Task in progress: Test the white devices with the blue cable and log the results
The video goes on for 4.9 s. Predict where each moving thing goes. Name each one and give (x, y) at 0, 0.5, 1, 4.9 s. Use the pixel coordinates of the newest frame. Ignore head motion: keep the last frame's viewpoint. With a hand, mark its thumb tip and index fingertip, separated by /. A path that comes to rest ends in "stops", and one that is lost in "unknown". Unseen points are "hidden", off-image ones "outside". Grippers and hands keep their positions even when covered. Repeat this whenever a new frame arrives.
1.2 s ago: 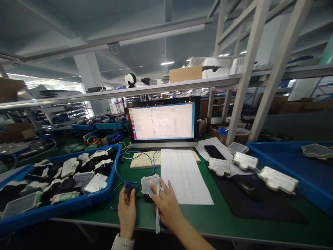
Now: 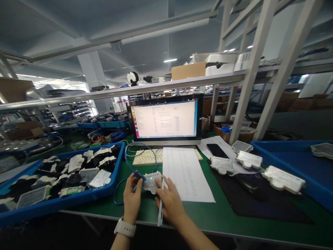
blue cable with probe: (136, 174) (143, 171) (143, 173) (131, 173)
white pen: (161, 202) (177, 205) (258, 194) hidden
left hand: (141, 181)/(136, 175) (147, 177)/(144, 170) (148, 181)/(145, 173) (136, 179)/(132, 173)
right hand: (160, 199)/(154, 196) (173, 195)/(170, 195) (245, 182)/(247, 180) unknown

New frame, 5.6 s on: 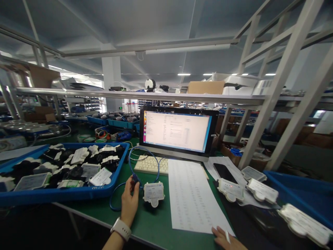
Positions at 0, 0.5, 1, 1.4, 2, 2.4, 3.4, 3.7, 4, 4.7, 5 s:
white pen: hidden (251, 237) (231, 225) (224, 222) (225, 222) (225, 221) (245, 230) outside (231, 246) (231, 214) (231, 214)

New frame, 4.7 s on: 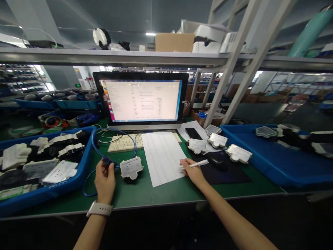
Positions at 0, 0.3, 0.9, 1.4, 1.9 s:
white pen: (197, 164) (197, 164) (195, 164) (195, 163) (208, 163)
right hand: (181, 159)/(183, 169) (185, 164)/(190, 171) (185, 165)/(190, 170) (185, 165)/(190, 170) (193, 157)/(197, 168)

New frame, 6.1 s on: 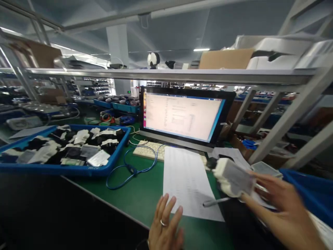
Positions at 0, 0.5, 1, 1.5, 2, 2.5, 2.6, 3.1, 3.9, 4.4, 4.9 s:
left hand: (175, 223)/(183, 209) (129, 212)/(134, 195) (145, 189)/(148, 180) (147, 186)/(149, 178) stops

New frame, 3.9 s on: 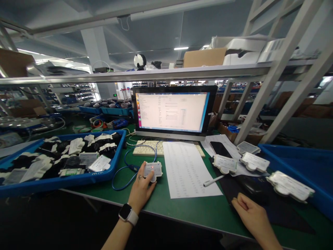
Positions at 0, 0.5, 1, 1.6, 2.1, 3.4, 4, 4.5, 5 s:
blue cable with probe: (133, 167) (133, 167) (133, 167) (133, 167) (133, 167) (135, 167) (132, 164) (145, 159) (145, 160)
left hand: (152, 181)/(154, 173) (152, 181)/(154, 173) (153, 181)/(154, 173) (153, 181)/(153, 173) (153, 181)/(153, 173) (139, 164)/(133, 172) (135, 164)/(133, 162) (147, 165)/(145, 157) (147, 166)/(145, 158)

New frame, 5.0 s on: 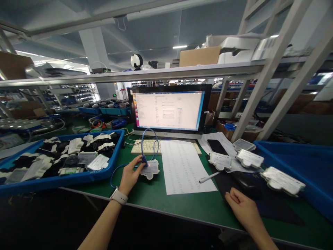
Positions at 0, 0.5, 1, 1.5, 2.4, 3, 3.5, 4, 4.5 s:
blue cable with probe: (143, 158) (143, 161) (143, 163) (144, 163) (144, 163) (137, 161) (131, 159) stops
white pen: (209, 177) (209, 177) (209, 177) (209, 177) (209, 177) (209, 177) (206, 179) (228, 176) (214, 184)
left hand: (144, 163)/(142, 156) (144, 169)/(143, 161) (143, 169)/(144, 161) (143, 169)/(144, 162) (143, 168)/(144, 161) (139, 167)/(137, 160) (135, 163)/(132, 158) stops
right hand: (226, 193)/(238, 203) (244, 182)/(246, 183) (237, 183)/(234, 173) (237, 183)/(234, 173) (237, 182)/(234, 173) (236, 181)/(232, 171) (219, 171)/(213, 174) (212, 172)/(211, 175) (200, 182)/(203, 186)

